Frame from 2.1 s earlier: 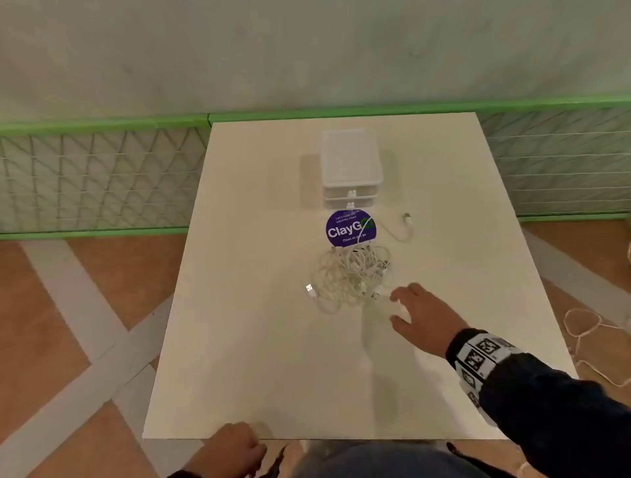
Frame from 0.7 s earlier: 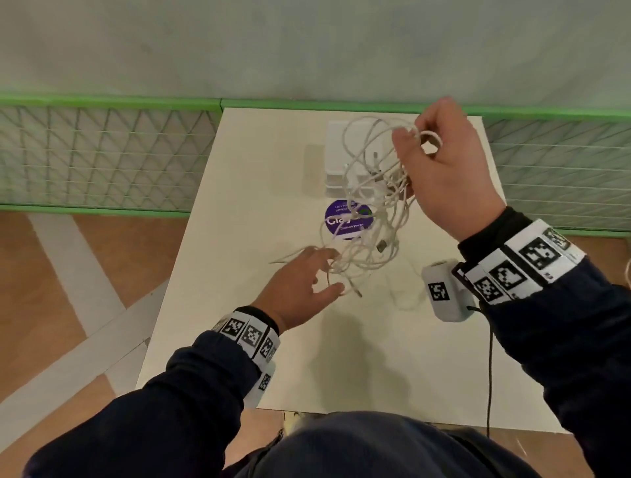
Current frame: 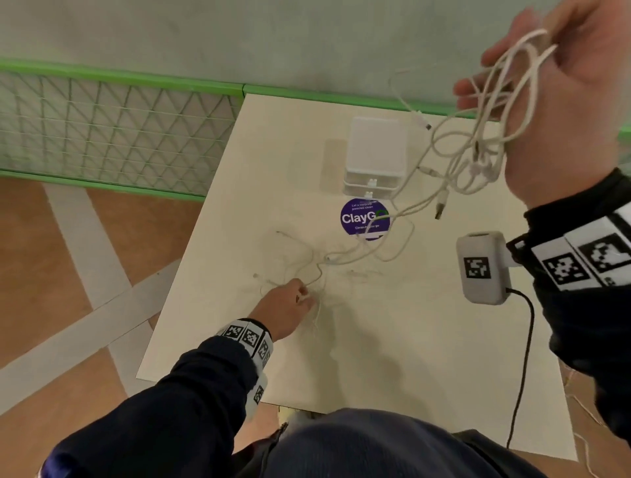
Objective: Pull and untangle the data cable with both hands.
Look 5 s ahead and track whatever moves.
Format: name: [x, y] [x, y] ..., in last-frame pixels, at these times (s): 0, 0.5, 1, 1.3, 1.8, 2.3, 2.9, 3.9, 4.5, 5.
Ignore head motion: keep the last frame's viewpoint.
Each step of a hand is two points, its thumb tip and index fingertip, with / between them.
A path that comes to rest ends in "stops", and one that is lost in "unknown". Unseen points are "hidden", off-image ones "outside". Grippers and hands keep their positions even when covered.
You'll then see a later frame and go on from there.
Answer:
bunch of white data cables: [458, 163] [368, 243] [360, 272] [354, 269] [360, 265] [390, 242] [390, 234] [376, 247] [370, 254] [389, 268]
left hand: [316, 294]/[308, 297] [331, 237]/[338, 218] [255, 347]/[256, 343] [252, 355]/[252, 353] [289, 333]/[293, 330] [386, 253]/[384, 224] [356, 223]/[354, 234] [367, 226]/[377, 230] [322, 245]/[319, 223] [403, 228]/[403, 220]
right hand: [511, 25]/[501, 52] [394, 209]/[398, 203] [439, 274]/[434, 274] [382, 279]/[382, 276] [384, 281]/[384, 272] [392, 219]/[388, 223] [415, 197]/[417, 205] [375, 230]/[375, 207] [477, 173]/[476, 211] [416, 201]/[397, 218]

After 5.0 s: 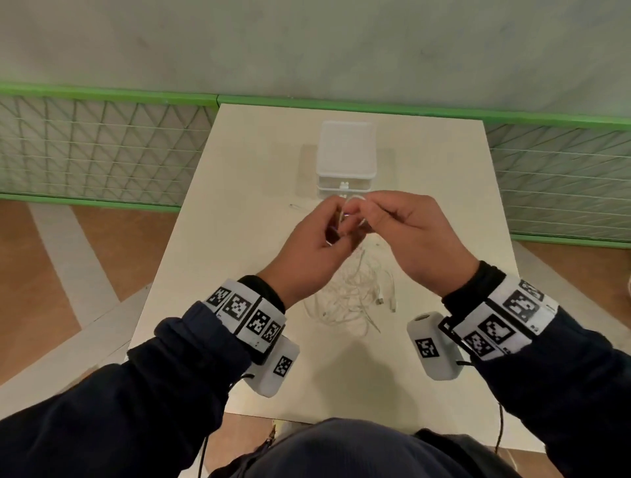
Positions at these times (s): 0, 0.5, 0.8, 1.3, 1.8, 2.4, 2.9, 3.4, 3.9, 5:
bunch of white data cables: [350, 271] [366, 274] [353, 271] [345, 285] [333, 283] [331, 278] [344, 276] hidden hidden hidden
left hand: [359, 230]/[359, 222] [368, 237]/[366, 229] [324, 252]/[332, 250] [310, 292]/[309, 289] [266, 302]/[268, 299] [275, 300]/[274, 287] [384, 238]/[362, 215] unknown
right hand: [367, 202]/[350, 220] [367, 230]/[355, 234] [387, 224]/[390, 247] [387, 296]/[391, 298] [381, 287]/[382, 291] [357, 267]/[371, 282] [336, 191]/[369, 230] unknown

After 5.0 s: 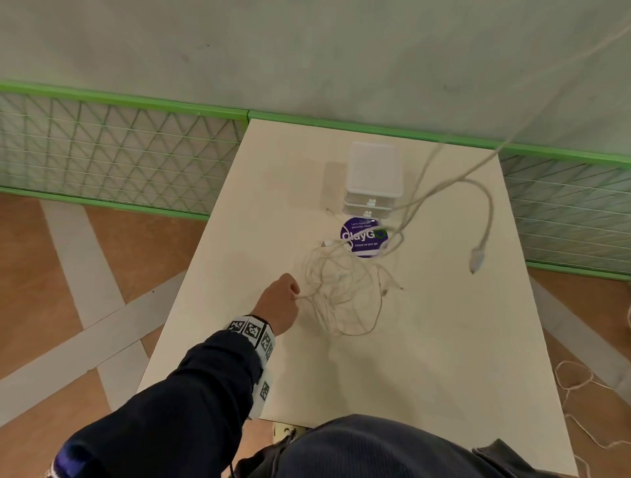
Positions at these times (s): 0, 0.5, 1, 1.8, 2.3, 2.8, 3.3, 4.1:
bunch of white data cables: hidden hidden hidden [378, 279] [369, 281] [393, 275] [409, 274] [367, 261]

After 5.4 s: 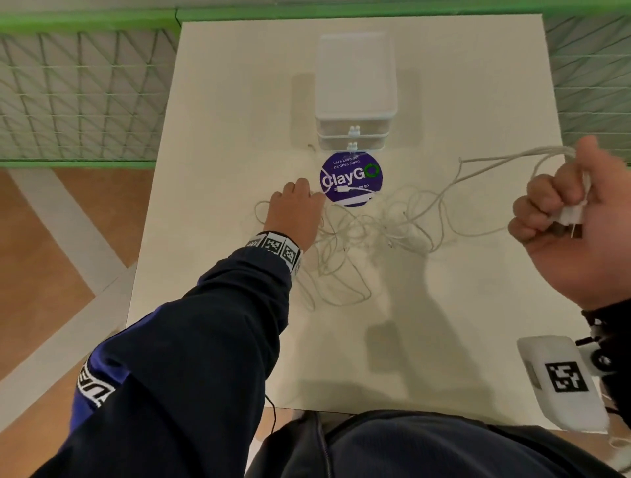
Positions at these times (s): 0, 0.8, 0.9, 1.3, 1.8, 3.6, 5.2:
bunch of white data cables: [370, 232] [368, 254] [382, 269] [370, 249] [375, 242] hidden hidden
left hand: [309, 215]/[314, 205] [358, 167]/[336, 190] [397, 187]/[381, 207] [321, 238]/[326, 236] [343, 223]/[348, 216] unknown
right hand: [587, 136]/[579, 199] [429, 166]/[417, 197] [404, 169]/[390, 207] [423, 185]/[424, 212] [423, 192]/[425, 230] unknown

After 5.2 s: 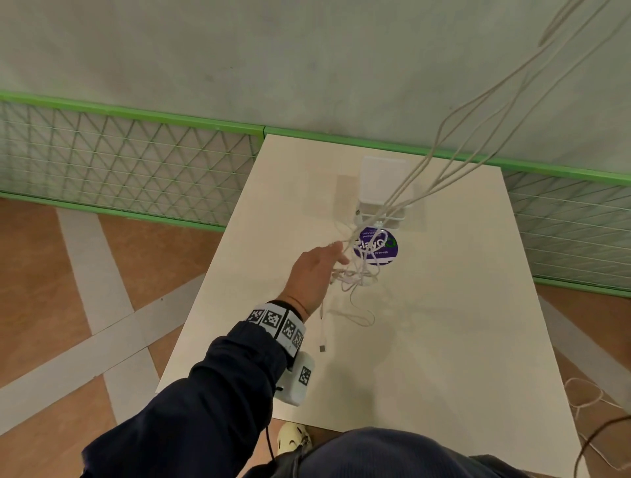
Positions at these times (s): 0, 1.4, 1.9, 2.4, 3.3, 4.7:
bunch of white data cables: hidden hidden [487, 221] hidden hidden [407, 277]

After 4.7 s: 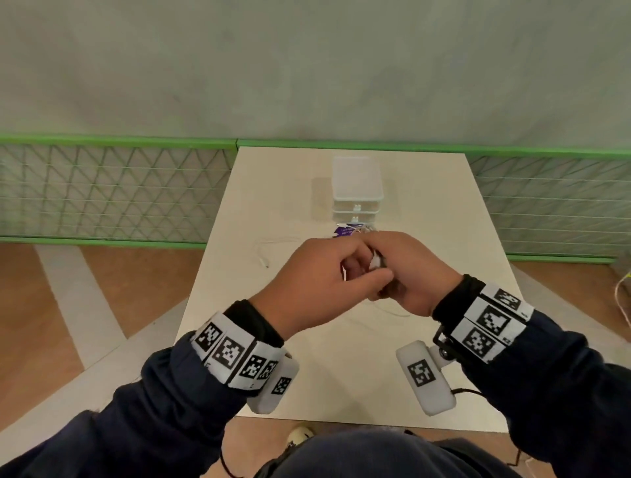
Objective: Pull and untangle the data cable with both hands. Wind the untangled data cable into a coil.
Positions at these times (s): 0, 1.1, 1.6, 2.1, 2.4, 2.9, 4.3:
bunch of white data cables: [373, 258] [343, 206] [330, 225] [312, 250] [298, 269] [327, 197] [395, 214]
left hand: [384, 267]/[370, 272] [292, 261]/[284, 281] unknown
right hand: [353, 244]/[349, 255] [468, 72]/[465, 135] unknown

